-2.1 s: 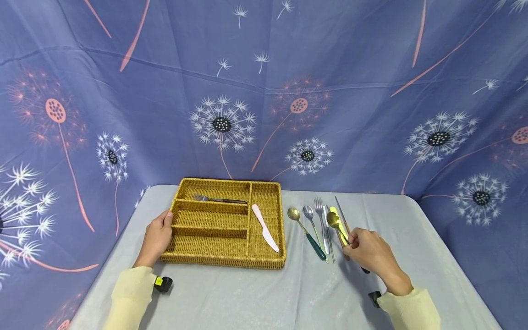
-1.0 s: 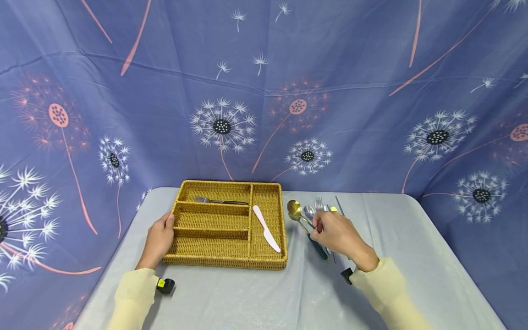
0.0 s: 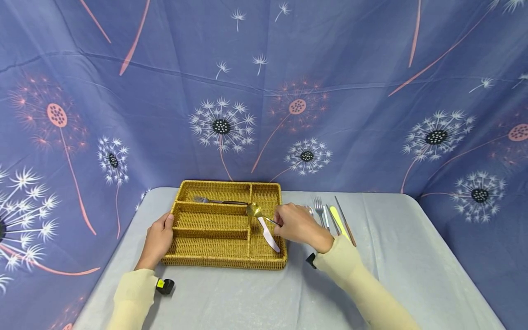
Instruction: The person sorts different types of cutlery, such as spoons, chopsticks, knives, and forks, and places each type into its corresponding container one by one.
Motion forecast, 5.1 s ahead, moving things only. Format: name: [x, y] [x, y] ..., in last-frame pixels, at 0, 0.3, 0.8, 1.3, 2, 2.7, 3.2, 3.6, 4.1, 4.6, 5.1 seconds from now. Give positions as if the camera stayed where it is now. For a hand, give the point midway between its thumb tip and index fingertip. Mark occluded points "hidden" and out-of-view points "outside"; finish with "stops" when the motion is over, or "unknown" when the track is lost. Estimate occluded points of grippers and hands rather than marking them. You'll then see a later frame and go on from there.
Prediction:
gold spoon with green handle: [273, 221] [262, 220] [239, 216] [225, 214] [217, 218] [219, 221] stops
right hand: [284, 230] [276, 228] [252, 222] [236, 219] [222, 218] [222, 222] [224, 218] [238, 217] [274, 223] [305, 236] [328, 252]

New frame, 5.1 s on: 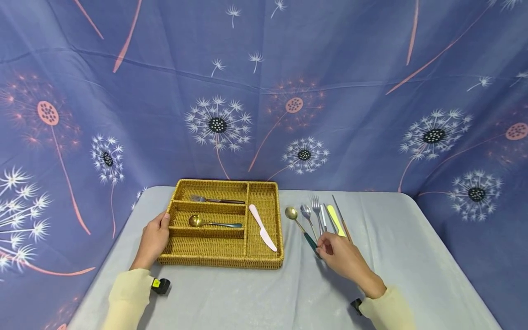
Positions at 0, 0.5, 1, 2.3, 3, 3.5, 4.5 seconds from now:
right hand: [325, 251] [342, 255] [357, 239] [353, 230] [353, 232] stops

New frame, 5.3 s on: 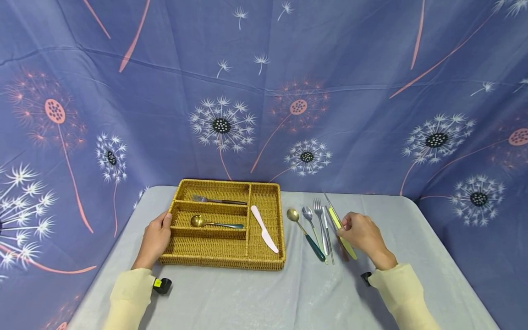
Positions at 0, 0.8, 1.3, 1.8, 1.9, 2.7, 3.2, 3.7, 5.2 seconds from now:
metal chopstick with brown handle: [339, 220] [310, 214] [286, 220] [265, 232] [260, 233] [226, 239] [218, 241] [212, 244] [211, 247]
right hand: [349, 232] [326, 228] [301, 231] [276, 240] [271, 241] [246, 242] [235, 244] [228, 246] [232, 249]

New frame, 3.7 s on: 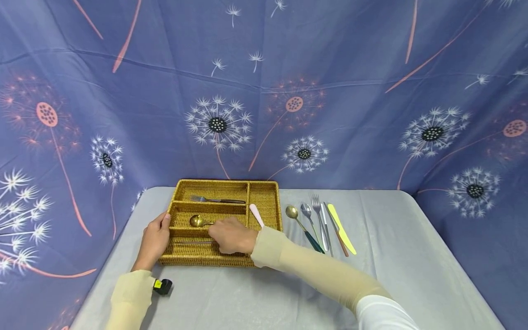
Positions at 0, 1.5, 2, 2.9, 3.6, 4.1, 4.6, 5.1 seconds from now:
right hand: [227, 245] [231, 248] [263, 242] [326, 246] [352, 230] stops

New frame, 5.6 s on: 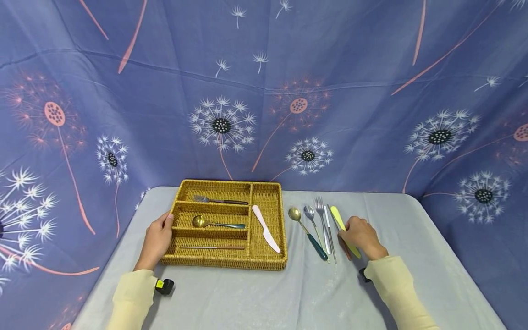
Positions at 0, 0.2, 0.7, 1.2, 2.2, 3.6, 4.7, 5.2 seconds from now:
yellow plastic knife: [345, 230] [345, 230] [345, 230] [347, 230] [336, 228] [277, 215] [269, 215] [269, 218]
right hand: [351, 237] [351, 239] [350, 238] [352, 238] [342, 232] [283, 221] [273, 220] [274, 222]

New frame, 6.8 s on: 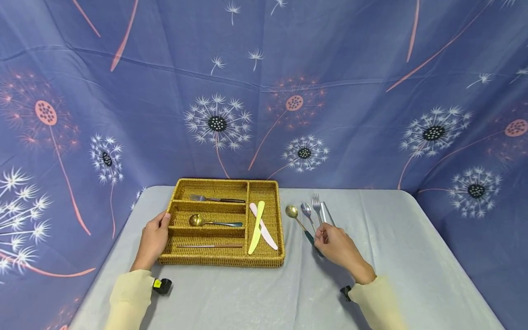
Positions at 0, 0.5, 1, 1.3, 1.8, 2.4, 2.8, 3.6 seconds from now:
metal chopstick with brown handle: [332, 220] [332, 220] [332, 220] [332, 220] [338, 227] [338, 228] [340, 231] [342, 234]
right hand: [323, 242] [341, 235] [345, 227] [345, 229] [346, 235] [347, 239] stops

